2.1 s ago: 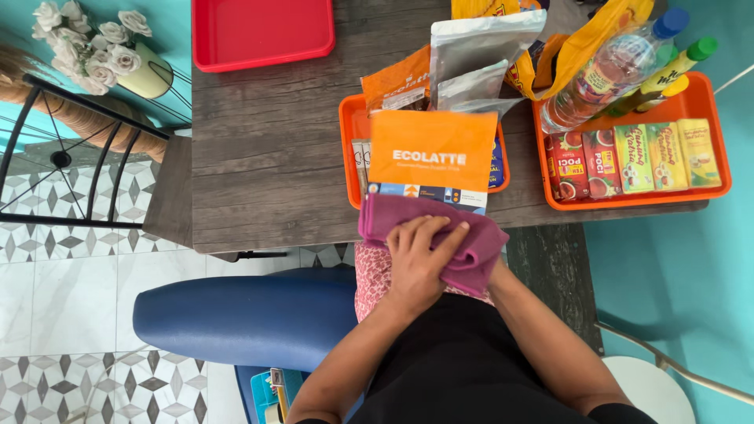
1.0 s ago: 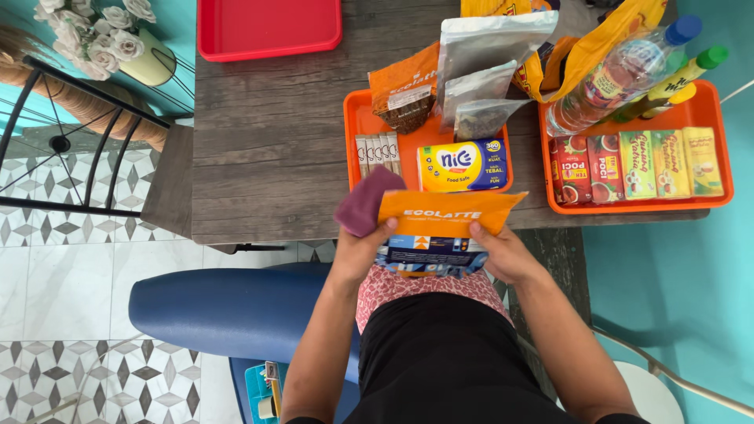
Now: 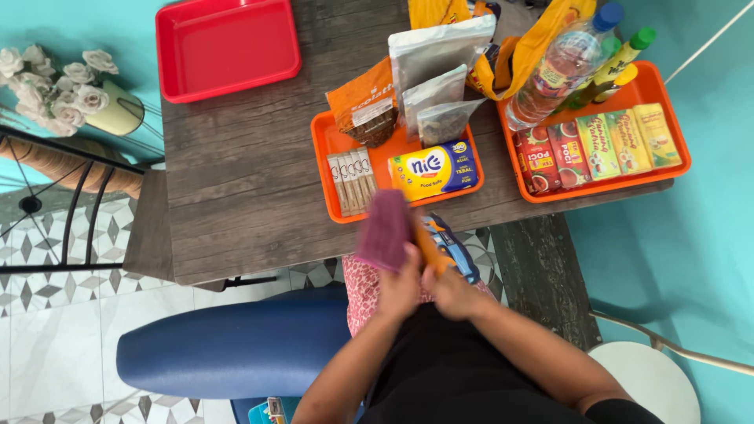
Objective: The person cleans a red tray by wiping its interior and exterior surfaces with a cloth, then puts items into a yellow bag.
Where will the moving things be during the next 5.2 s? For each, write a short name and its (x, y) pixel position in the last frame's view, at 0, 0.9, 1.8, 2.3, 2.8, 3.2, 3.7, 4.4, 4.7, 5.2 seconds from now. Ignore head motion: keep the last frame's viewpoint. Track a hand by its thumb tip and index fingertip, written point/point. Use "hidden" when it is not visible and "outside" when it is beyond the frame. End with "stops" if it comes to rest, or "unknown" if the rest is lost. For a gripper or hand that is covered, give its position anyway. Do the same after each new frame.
purple cloth: (385, 230) (423, 265) (409, 220) (380, 208) (362, 211) (352, 220) (339, 233) (363, 230) (370, 230) (326, 224)
flat orange and blue Ecolatte pouch: (441, 247) (427, 216) (448, 241) (440, 254) (443, 219) (428, 219) (415, 226) (439, 232) (441, 208) (450, 219)
left hand: (417, 248)/(415, 233) (439, 298)/(442, 264) (425, 238)/(424, 225) (398, 220)/(398, 204) (390, 222)/(375, 199) (375, 227)/(360, 206) (366, 238)/(347, 215) (384, 243)/(375, 217) (391, 247)/(385, 214) (352, 223)/(342, 211)
right hand: (426, 270)/(411, 236) (457, 265)/(423, 232) (455, 259)/(437, 211) (464, 245)/(423, 223) (510, 214)/(469, 200) (459, 255)/(452, 249) (450, 278)/(443, 257) (457, 245)/(455, 230) (455, 235)/(484, 184) (470, 220)/(480, 206)

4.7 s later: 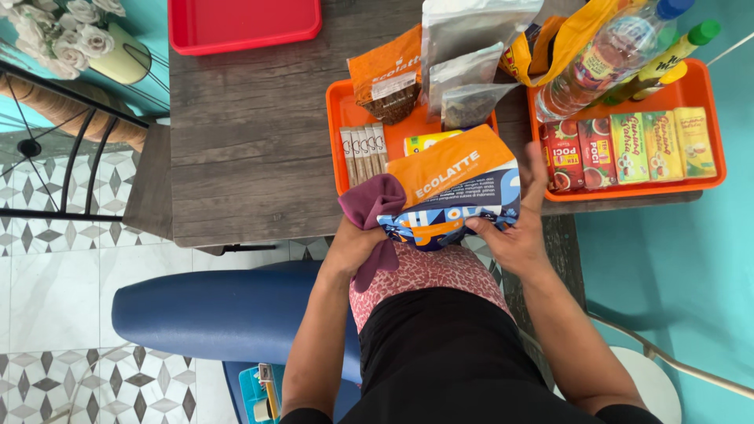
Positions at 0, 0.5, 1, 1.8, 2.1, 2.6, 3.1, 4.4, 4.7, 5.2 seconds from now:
purple cloth: (372, 207) (327, 197) (434, 208) (366, 188) (351, 200) (354, 214) (402, 218) (401, 209) (436, 232) (409, 179)
flat orange and blue Ecolatte pouch: (450, 190) (458, 201) (409, 176) (445, 212) (430, 218) (427, 226) (441, 209) (440, 212) (446, 188) (466, 196)
left hand: (394, 226)/(389, 192) (354, 198)/(344, 184) (451, 228)/(444, 199) (420, 239)/(397, 186) (406, 229)/(392, 196) (393, 240)/(381, 205) (422, 234)/(401, 200) (420, 231)/(402, 189) (450, 259)/(440, 214) (421, 194)/(407, 164)
right hand: (463, 219)/(499, 167) (478, 204)/(490, 190) (459, 201)/(457, 188) (472, 196)/(473, 187) (445, 235)/(465, 182) (442, 242)/(440, 215) (436, 235)/(436, 218) (441, 234)/(438, 216) (453, 232)/(452, 211) (474, 222)/(456, 201)

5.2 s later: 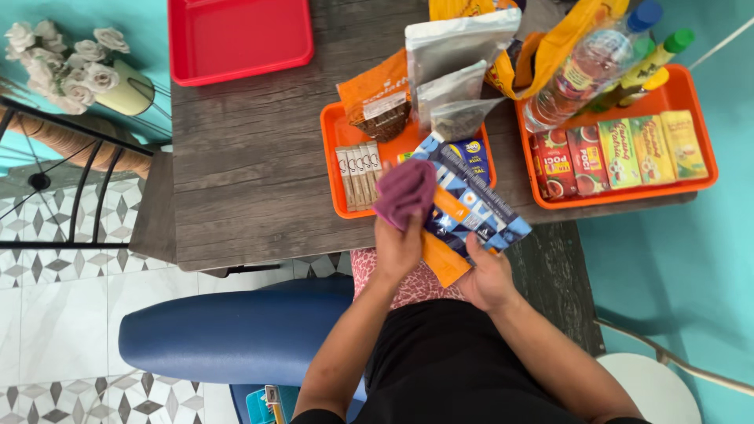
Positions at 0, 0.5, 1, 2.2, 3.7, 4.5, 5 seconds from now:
purple cloth: (406, 192) (454, 205) (445, 232) (381, 185) (426, 270) (386, 224) (393, 218)
flat orange and blue Ecolatte pouch: (463, 207) (477, 185) (459, 192) (451, 252) (446, 301) (443, 265) (460, 262)
left hand: (418, 207)/(404, 178) (454, 232)/(441, 187) (445, 258)/(449, 216) (391, 207)/(385, 175) (428, 273)/(435, 255) (391, 223)/(387, 212) (417, 243)/(408, 210)
right hand: (471, 233)/(454, 213) (489, 222)/(464, 202) (480, 229)/(463, 209) (476, 261)/(468, 249) (449, 288)/(434, 279) (463, 253)/(453, 246) (485, 258)/(473, 243)

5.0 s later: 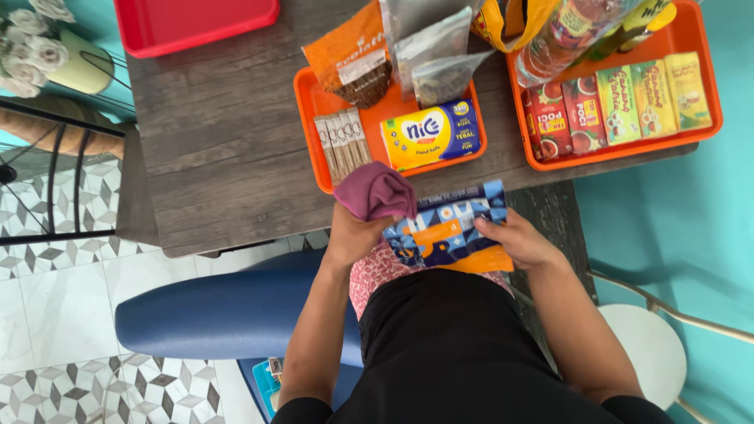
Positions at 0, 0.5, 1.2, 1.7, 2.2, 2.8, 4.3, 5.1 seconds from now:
purple cloth: (376, 192) (356, 195) (420, 232) (331, 224) (330, 185) (277, 175) (263, 60) (279, 130)
flat orange and blue Ecolatte pouch: (451, 230) (447, 205) (435, 203) (418, 200) (366, 147) (281, 123) (301, 48) (387, 170)
left hand: (403, 216)/(392, 181) (365, 196)/(359, 183) (435, 239)/(444, 228) (332, 241)/(335, 206) (342, 195)/(334, 173) (284, 167)/(271, 159) (262, 72)/(256, 53) (289, 154)/(297, 122)
right hand: (477, 224)/(464, 208) (462, 220)/(458, 199) (452, 227)/(446, 219) (443, 211)/(437, 191) (400, 143)/(396, 114) (465, 172)/(467, 153) (452, 181)/(449, 167) (400, 169)/(401, 155)

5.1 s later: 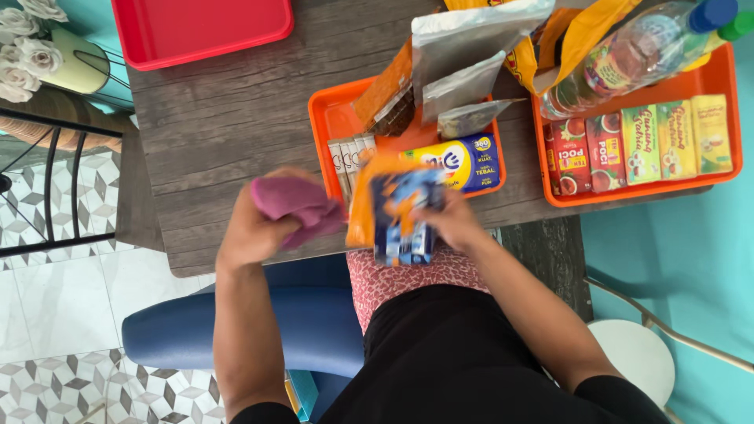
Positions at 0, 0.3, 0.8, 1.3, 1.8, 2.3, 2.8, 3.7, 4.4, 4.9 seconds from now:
purple cloth: (297, 207) (375, 266) (351, 219) (363, 177) (359, 194) (331, 234) (413, 261) (392, 207) (224, 167) (234, 149)
flat orange and blue Ecolatte pouch: (397, 210) (416, 172) (354, 155) (369, 121) (374, 130) (354, 136) stops
left hand: (306, 230)/(316, 201) (379, 279)/(389, 236) (349, 224)/(348, 206) (374, 173)/(373, 157) (374, 191)/(369, 164) (328, 218)/(324, 198) (366, 230)/(403, 223) (361, 224)/(402, 199) (174, 160)/(207, 144) (188, 141)/(230, 141)
right hand: (412, 213)/(412, 197) (442, 191)/(439, 168) (446, 231)/(442, 213) (470, 242)/(465, 225) (461, 245)/(455, 230) (466, 241)/(461, 226) (419, 268)/(417, 238) (413, 216)/(405, 198) outside (446, 2)/outside

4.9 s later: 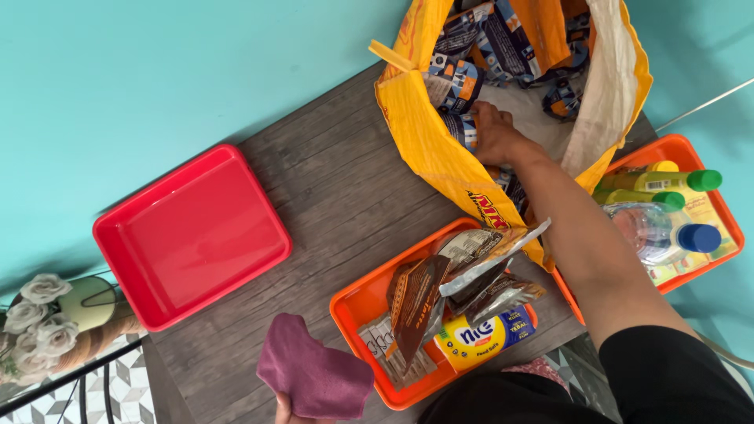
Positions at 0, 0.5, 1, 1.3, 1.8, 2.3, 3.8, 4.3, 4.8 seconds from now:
purple cloth: (312, 370) (313, 368) (301, 387) (293, 369) (289, 361) (288, 382) outside outside outside
Eco Latte strawberry pouch with white label: (461, 130) (466, 128) (483, 140) (483, 140) (490, 130) (481, 129) (571, 369) (732, 328) (679, 188)
left hand: (275, 394)/(301, 356) (270, 386)/(300, 350) (252, 383)/(285, 346) (256, 381)/(289, 345) (255, 372)/(284, 338) (241, 392)/(272, 354) outside/(333, 423) outside outside
right hand: (461, 167)/(475, 105) (470, 155)/(477, 110) (491, 179)/(509, 140) (485, 220)/(484, 188) (470, 174)/(482, 123) (461, 162)/(468, 113) (581, 398)/(536, 343) (726, 351)/(665, 318) (640, 200)/(695, 132)

